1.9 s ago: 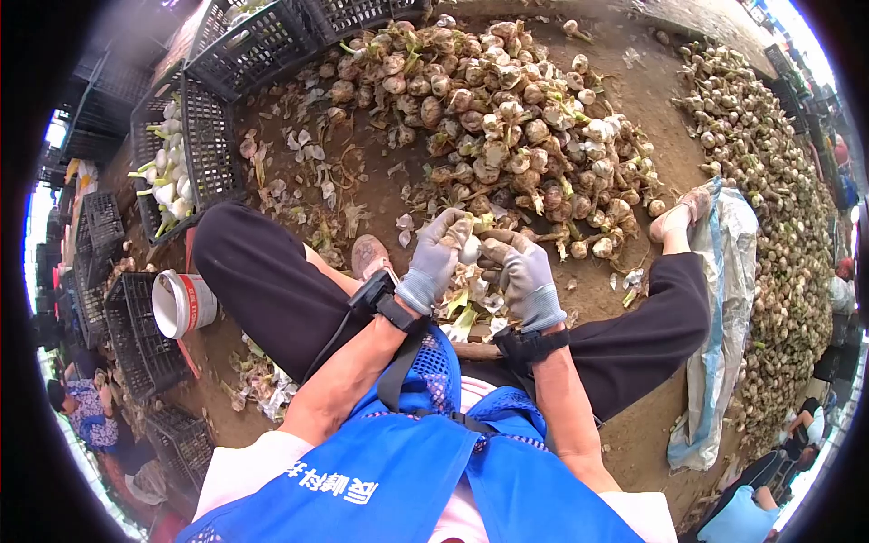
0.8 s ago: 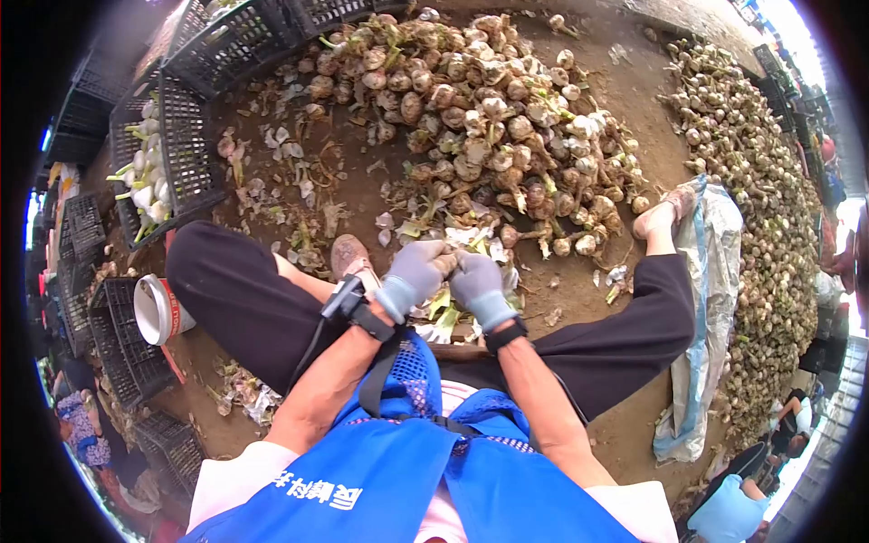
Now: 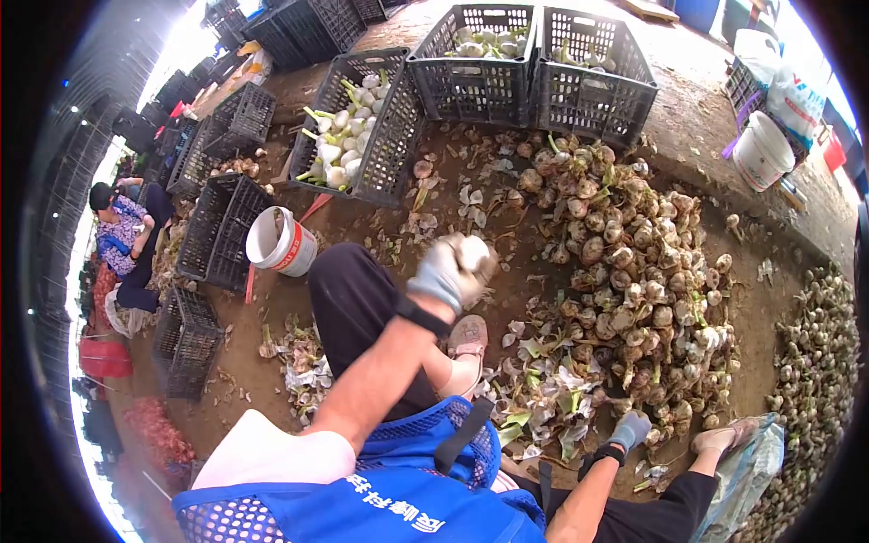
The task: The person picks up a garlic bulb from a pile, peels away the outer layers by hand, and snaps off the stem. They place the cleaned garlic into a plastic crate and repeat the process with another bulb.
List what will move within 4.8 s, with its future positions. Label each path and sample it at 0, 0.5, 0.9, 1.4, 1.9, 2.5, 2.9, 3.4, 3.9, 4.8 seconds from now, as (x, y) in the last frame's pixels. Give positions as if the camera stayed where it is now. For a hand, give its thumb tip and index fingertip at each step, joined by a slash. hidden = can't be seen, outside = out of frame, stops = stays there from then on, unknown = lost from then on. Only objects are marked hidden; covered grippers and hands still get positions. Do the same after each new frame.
garlic bulb: (597, 395) (591, 389) (572, 402) (570, 407) (573, 399) (567, 402) (564, 409) (553, 427) (565, 422) (553, 430)
left hand: (462, 236)/(477, 239) (580, 294)/(593, 285) (572, 400)/(579, 384) (574, 411)/(580, 387) (575, 415)/(573, 379) (568, 384)/(566, 385) (561, 385)/(568, 391) (565, 405)/(569, 412) (564, 414)/(573, 402) (551, 430)/(551, 420)
right hand: (633, 414)/(632, 411) (615, 407)/(611, 395) (602, 410)/(597, 402) (592, 418)/(587, 401) (586, 435)/(601, 398) (569, 415)/(571, 407) (581, 419)/(581, 405) (567, 433)/(566, 419) (568, 425)/(570, 418) (559, 430)/(562, 421)

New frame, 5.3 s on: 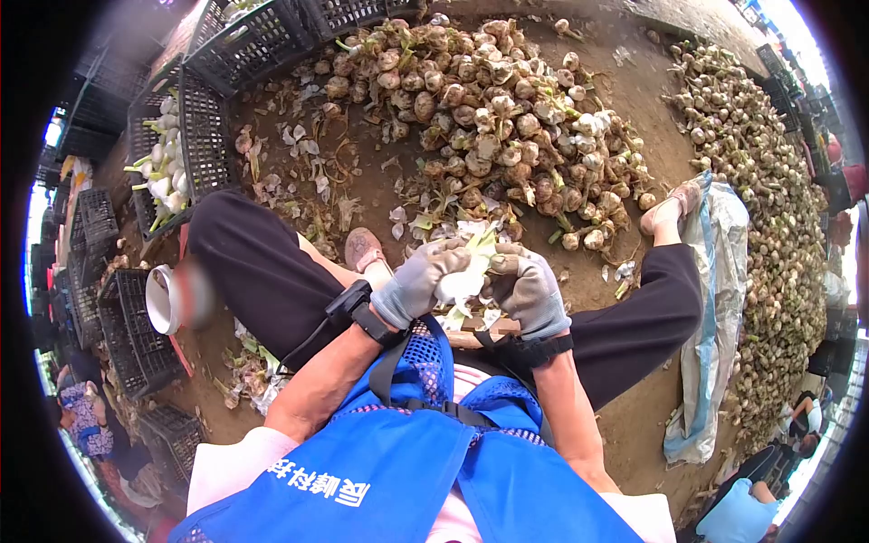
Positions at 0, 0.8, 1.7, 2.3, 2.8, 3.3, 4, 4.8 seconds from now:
garlic bulb: (460, 282) (449, 206) (460, 242) (428, 235) hidden hidden hidden hidden
garlic bulb: (570, 240) (570, 240) (570, 240) (570, 240) (571, 243) (487, 224) (467, 231) (457, 232)
left hand: (466, 254)/(477, 259) (422, 177)/(451, 172) (462, 215)/(465, 219) (415, 207)/(416, 207) (342, 105)/(360, 96) (467, 208)/(486, 209) (474, 233)/(475, 205) (433, 212)/(454, 225)
right hand: (499, 259)/(485, 247) (496, 256)/(495, 240) (472, 252)/(469, 254) (487, 245)/(483, 250) (581, 236)/(584, 236) (497, 225)/(502, 205) (494, 223)/(487, 221) (484, 237)/(475, 222)

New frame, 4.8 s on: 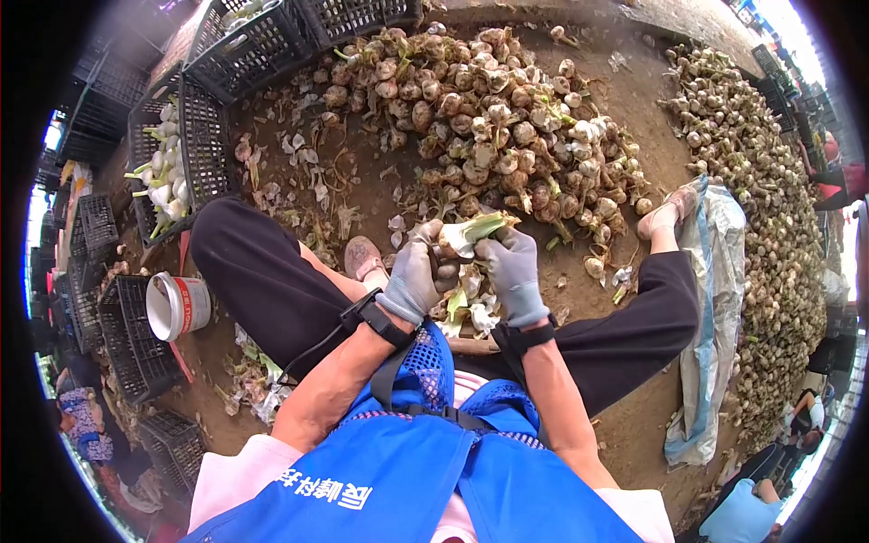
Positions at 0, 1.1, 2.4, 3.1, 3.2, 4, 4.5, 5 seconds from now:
garlic bulb: (455, 240) (475, 268) (458, 250) (448, 240) (452, 243) (440, 244) (404, 134) hidden
left hand: (431, 221)/(452, 233) (474, 254)/(480, 249) (452, 227)/(455, 224) (437, 216)/(455, 217) (434, 214)/(452, 216) (429, 216)/(441, 226) (397, 209)/(407, 215) (449, 220)/(463, 228)
right hand: (481, 245)/(473, 231) (493, 269)/(486, 235) (484, 244)/(477, 231) (485, 256)/(476, 244) (489, 262)/(480, 256) (453, 279)/(459, 268) (413, 174)/(408, 157) (579, 276)/(587, 269)

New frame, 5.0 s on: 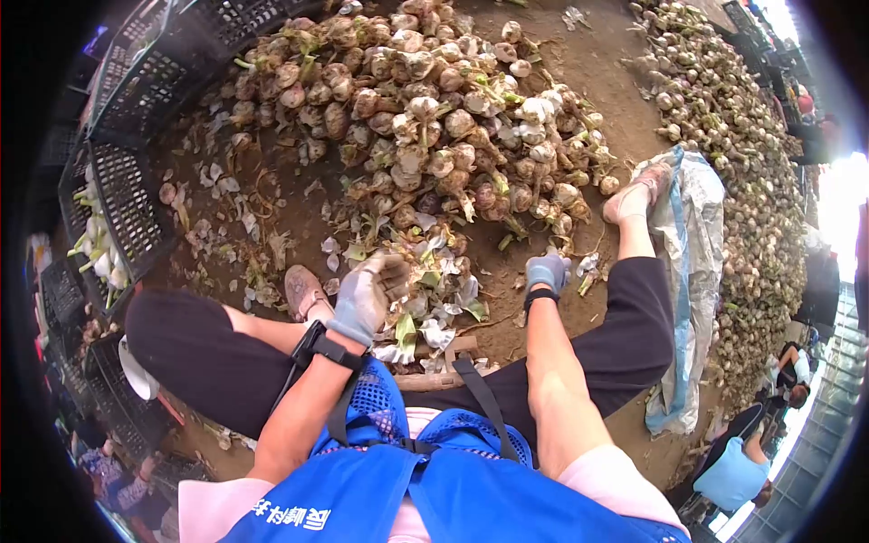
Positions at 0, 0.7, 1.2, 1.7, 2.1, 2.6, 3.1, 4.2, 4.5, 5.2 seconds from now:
garlic bulb: (557, 254) (381, 289) (365, 305) (317, 305) (359, 324) (368, 327) (359, 331) (374, 342) (383, 332) (387, 330)
left hand: (376, 255)/(395, 258) (369, 270)/(386, 253) (368, 272)/(379, 259) (337, 277)/(335, 261) (368, 297)/(368, 275) (358, 288)/(374, 282) (369, 294)/(371, 279) (373, 307)/(391, 296) (379, 291)/(397, 309) (402, 301)/(401, 296)
right hand: (539, 266)/(548, 257) (426, 274)/(422, 235) (463, 275)/(475, 231) (448, 313)/(467, 288) (406, 285)/(396, 277) (403, 287)/(395, 285) (456, 281)/(458, 255) (419, 306)/(412, 303) (422, 306)/(413, 300) (420, 306)/(414, 275)

